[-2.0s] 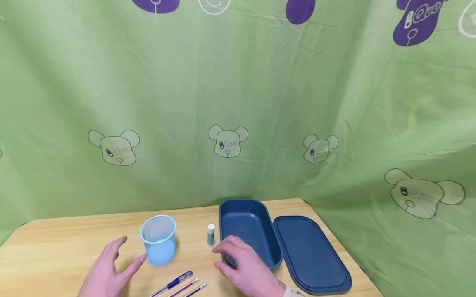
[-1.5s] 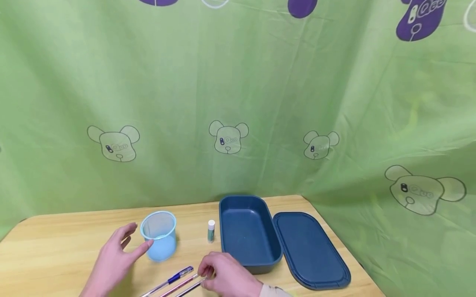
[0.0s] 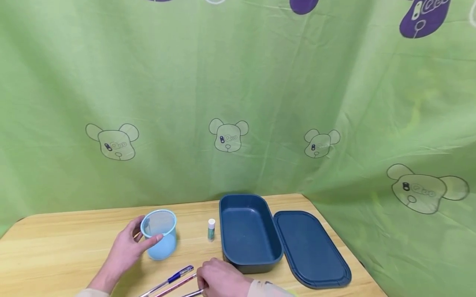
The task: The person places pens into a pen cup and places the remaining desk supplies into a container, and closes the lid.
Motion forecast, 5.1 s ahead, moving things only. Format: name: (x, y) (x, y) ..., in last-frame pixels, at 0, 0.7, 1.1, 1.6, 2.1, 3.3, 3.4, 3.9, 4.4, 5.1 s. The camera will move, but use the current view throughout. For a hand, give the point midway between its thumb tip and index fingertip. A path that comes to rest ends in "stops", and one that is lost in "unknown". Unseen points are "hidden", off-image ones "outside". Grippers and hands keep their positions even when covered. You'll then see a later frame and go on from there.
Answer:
dark blue pencil with eraser: (186, 295) (177, 285) (185, 264) (192, 218) (183, 202) (171, 223) stops
right hand: (217, 287) (209, 263) (219, 231) (228, 189) (218, 177) (197, 203) (198, 202) (205, 212) (200, 251) (196, 294)

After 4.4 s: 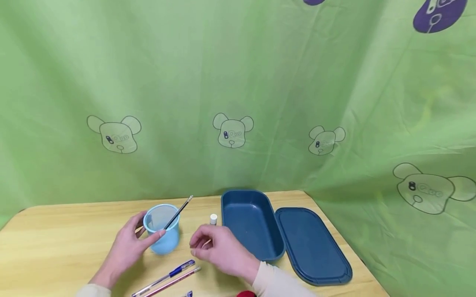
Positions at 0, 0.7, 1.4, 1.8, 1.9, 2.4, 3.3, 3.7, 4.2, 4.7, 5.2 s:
clear pen with blue grip: (187, 295) (187, 295) (189, 294) (188, 294) (187, 295) (176, 295) (190, 269) (192, 264) (201, 238) (191, 210) (182, 212)
right hand: (204, 248) (199, 289) (200, 293) (201, 293) (201, 293) (204, 281) (209, 248) (213, 241) (223, 215) (221, 190) (212, 195)

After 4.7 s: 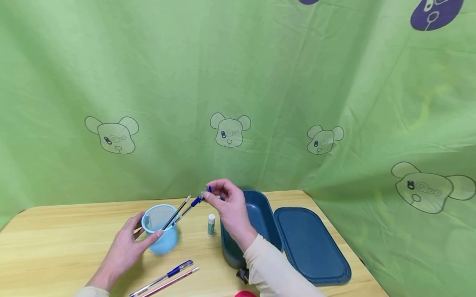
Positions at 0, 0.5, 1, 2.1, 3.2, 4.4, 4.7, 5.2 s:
clear pen with blue grip: (187, 210) (179, 212) (173, 219) (169, 220) stops
right hand: (218, 189) (209, 194) (201, 200) (202, 220) (200, 269) (210, 275) stops

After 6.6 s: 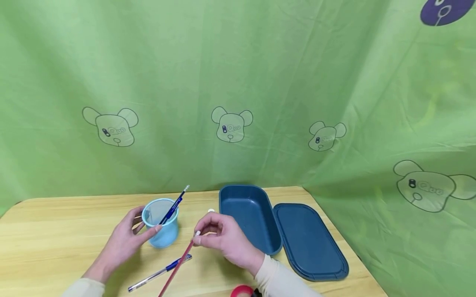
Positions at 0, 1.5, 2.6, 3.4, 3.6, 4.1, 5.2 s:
red pencil with eraser: (178, 266) (193, 208) (175, 214) stops
right hand: (208, 235) (228, 183) (204, 193) (202, 202) (204, 206) (193, 232) (194, 258)

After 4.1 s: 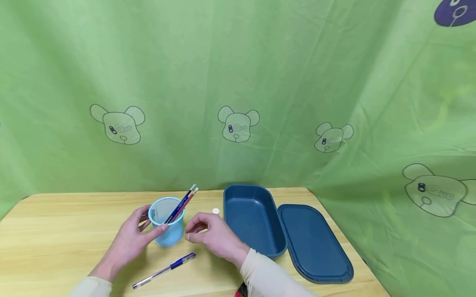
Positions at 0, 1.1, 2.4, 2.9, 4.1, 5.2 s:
clear pen with blue grip: (164, 271) (164, 270) (170, 267) (176, 264) (197, 226) (200, 199)
right hand: (199, 231) (199, 257) (205, 262) (203, 247) (221, 208) (226, 184)

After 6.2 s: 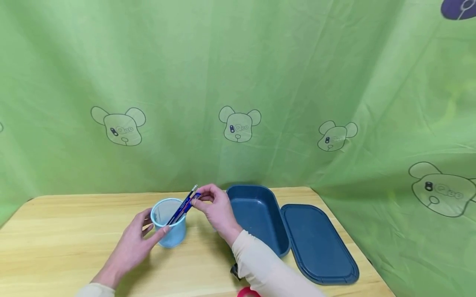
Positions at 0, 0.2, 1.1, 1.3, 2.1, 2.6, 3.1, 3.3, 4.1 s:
left hand: (174, 216) (175, 216) (174, 218) (168, 221) (238, 280) outside outside outside outside
right hand: (206, 196) (205, 200) (212, 201) (222, 200) (290, 205) (291, 209) stops

